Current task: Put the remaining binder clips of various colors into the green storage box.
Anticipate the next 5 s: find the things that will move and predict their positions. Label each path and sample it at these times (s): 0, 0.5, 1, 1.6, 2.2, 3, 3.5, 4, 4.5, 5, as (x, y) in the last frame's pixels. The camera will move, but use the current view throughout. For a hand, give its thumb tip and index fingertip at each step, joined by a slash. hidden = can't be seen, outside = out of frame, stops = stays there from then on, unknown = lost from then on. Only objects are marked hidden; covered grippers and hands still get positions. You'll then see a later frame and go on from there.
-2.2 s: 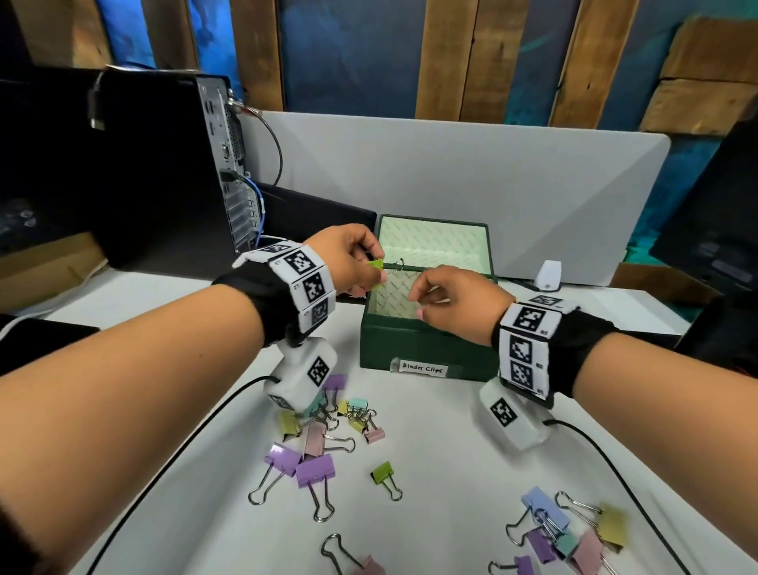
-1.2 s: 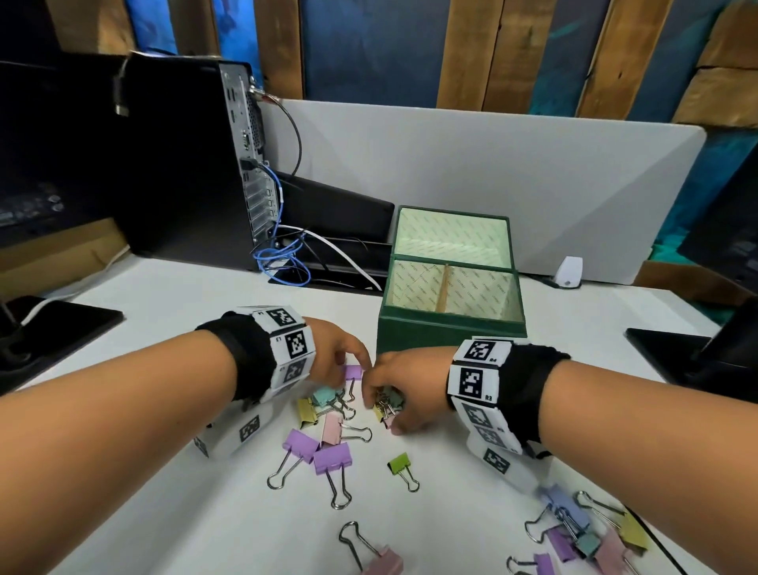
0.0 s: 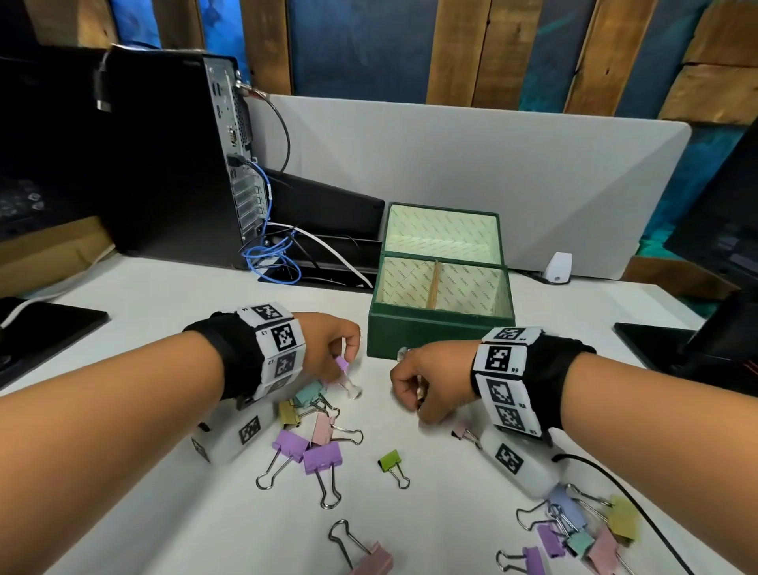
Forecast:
lilac binder clip: (342, 365) (376, 267) (413, 263) hidden hidden hidden hidden hidden hidden hidden
small pink binder clip: (459, 432) (459, 432) (459, 432) (459, 432) (453, 425) (477, 292) hidden hidden hidden hidden
left hand: (337, 374)/(347, 365) (389, 283)/(390, 268) (422, 276)/(424, 262) (320, 388)/(344, 360) (308, 402)/(332, 386) (429, 297)/(419, 250) (317, 393)/(339, 363) (297, 435)/(324, 411) (304, 440)/(313, 413) (307, 432)/(306, 406)
right hand: (420, 413)/(412, 406) (437, 284)/(434, 279) (465, 288)/(462, 290) (474, 442)/(400, 401) (461, 436)/(438, 420) (463, 305)/(473, 300) (439, 291)/(440, 276) (413, 469)/(370, 472) (436, 411)/(425, 415) (457, 298)/(453, 283)

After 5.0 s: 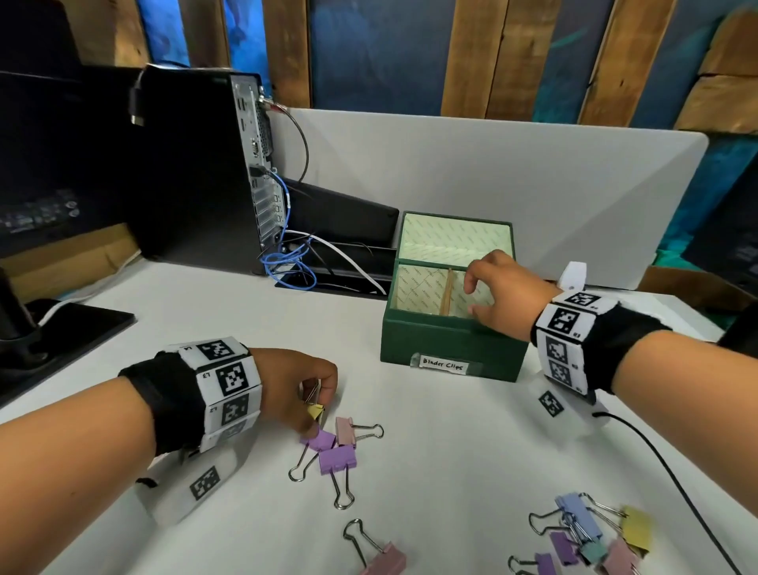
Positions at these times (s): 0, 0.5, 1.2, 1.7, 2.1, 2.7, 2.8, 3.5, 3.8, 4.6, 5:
yellow binder clip: (315, 411) (322, 291) hidden hidden hidden hidden hidden hidden hidden hidden hidden
pale pink binder clip: (345, 430) (345, 435) (421, 352) hidden hidden hidden hidden hidden hidden hidden hidden
light purple binder clip: (320, 440) (320, 440) (320, 440) (320, 440) (373, 424) (422, 274) (406, 305) hidden hidden hidden hidden
purple binder clip: (338, 459) (338, 459) (338, 459) (349, 458) (345, 448) (385, 283) (393, 271) hidden hidden hidden hidden
small teal binder clip: (593, 551) (593, 551) (593, 551) (593, 551) (593, 551) (593, 551) (593, 551) (593, 551) (593, 551) (552, 488) (535, 463)
large teal binder clip: hidden hidden hidden hidden hidden hidden hidden outside outside outside (468, 490)
left hand: (323, 432)/(322, 407) (331, 311)/(328, 292) (390, 301)/(404, 287) (347, 484)/(356, 447) (331, 449)/(341, 438) (381, 296)/(378, 283) (389, 283)/(383, 273) (394, 499)/(419, 455) (383, 560)/(414, 516) outside (474, 511)/(510, 509)
right hand: (470, 305)/(466, 290) (373, 451)/(318, 432) (426, 365)/(404, 352) (393, 310)/(387, 300) (378, 446)/(351, 407) (423, 288)/(411, 263) (428, 288)/(416, 262) (555, 508)/(504, 463) outside/(519, 500) (550, 487)/(498, 460) (541, 492)/(509, 468)

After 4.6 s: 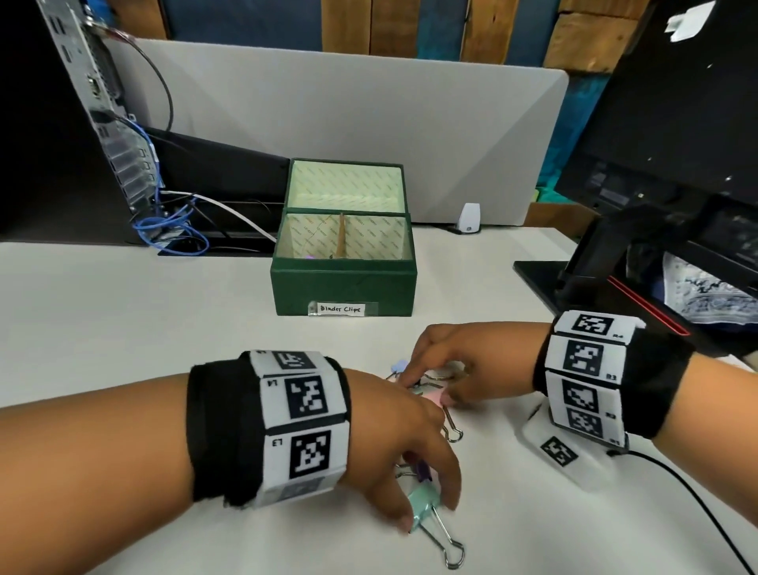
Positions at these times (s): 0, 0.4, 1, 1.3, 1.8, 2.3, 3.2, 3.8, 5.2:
light blue binder clip: (399, 366) (399, 366) (399, 366) (399, 366) (399, 366) (399, 366) (399, 366) (399, 366) (283, 181)
small violet binder clip: (408, 433) (408, 433) (405, 396) hidden hidden hidden hidden hidden hidden
small teal binder clip: (433, 399) (421, 381) (476, 337) (455, 271) hidden hidden hidden hidden hidden
mustard yellow binder clip: (472, 405) (472, 405) (472, 405) (472, 405) (472, 405) (469, 393) (463, 373) (464, 371) hidden
large teal binder clip: (423, 500) (354, 416) (339, 424) stops
left hand: (429, 511)/(476, 485) (358, 433)/(394, 424) (409, 413)/(425, 392) (401, 416)/(417, 360) (384, 405)/(396, 396) (365, 388)/(377, 388) (371, 388)/(373, 379) (406, 239)/(393, 224) (299, 201)/(299, 186)
right hand: (430, 398)/(385, 385) (424, 404)/(398, 390) (460, 355)/(467, 348) (438, 280)/(438, 276) (395, 237)/(385, 235) (452, 411)/(411, 376) (443, 401)/(422, 391) (441, 394)/(423, 384) (317, 242)/(305, 223)

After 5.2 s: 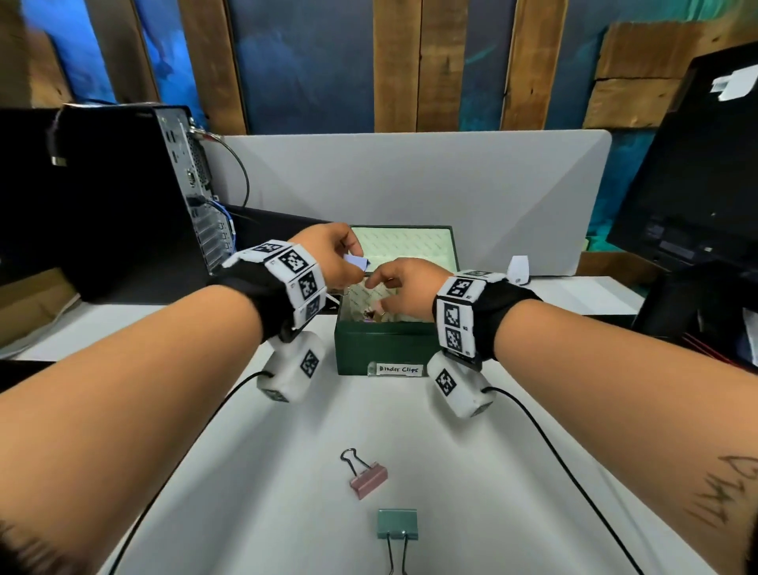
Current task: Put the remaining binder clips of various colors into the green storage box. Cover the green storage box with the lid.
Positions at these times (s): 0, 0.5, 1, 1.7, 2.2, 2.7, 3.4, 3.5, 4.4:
green storage box: (388, 337) (388, 337) (388, 337) (388, 337) (387, 338) (399, 355) (406, 363) (406, 368) (405, 348)
green box lid: (405, 245) (405, 245) (405, 245) (405, 245) (375, 252) (396, 258) (409, 249) (408, 292) (405, 299)
light blue binder clip: (356, 262) (380, 322) (380, 322) (380, 322) (380, 322) (380, 322) (380, 322) (380, 322) hidden
large teal binder clip: (397, 524) (397, 524) (402, 521) (447, 364) (379, 260) (356, 338) (356, 338) hidden hidden
left hand: (363, 271)/(362, 258) (367, 384)/(388, 368) (361, 497)/(387, 462) (366, 317)/(357, 282) (356, 323)/(346, 280) (347, 340)/(341, 293) (350, 317)/(333, 294) (299, 272)/(317, 291) (363, 284)/(353, 273)
right hand: (378, 306)/(366, 288) (413, 420)/(385, 421) (411, 540)/(361, 532) (438, 386)/(420, 362) (363, 274)/(368, 253) (453, 234)/(470, 245) (480, 184)/(453, 218) (457, 229)/(451, 243) (444, 285)/(451, 260)

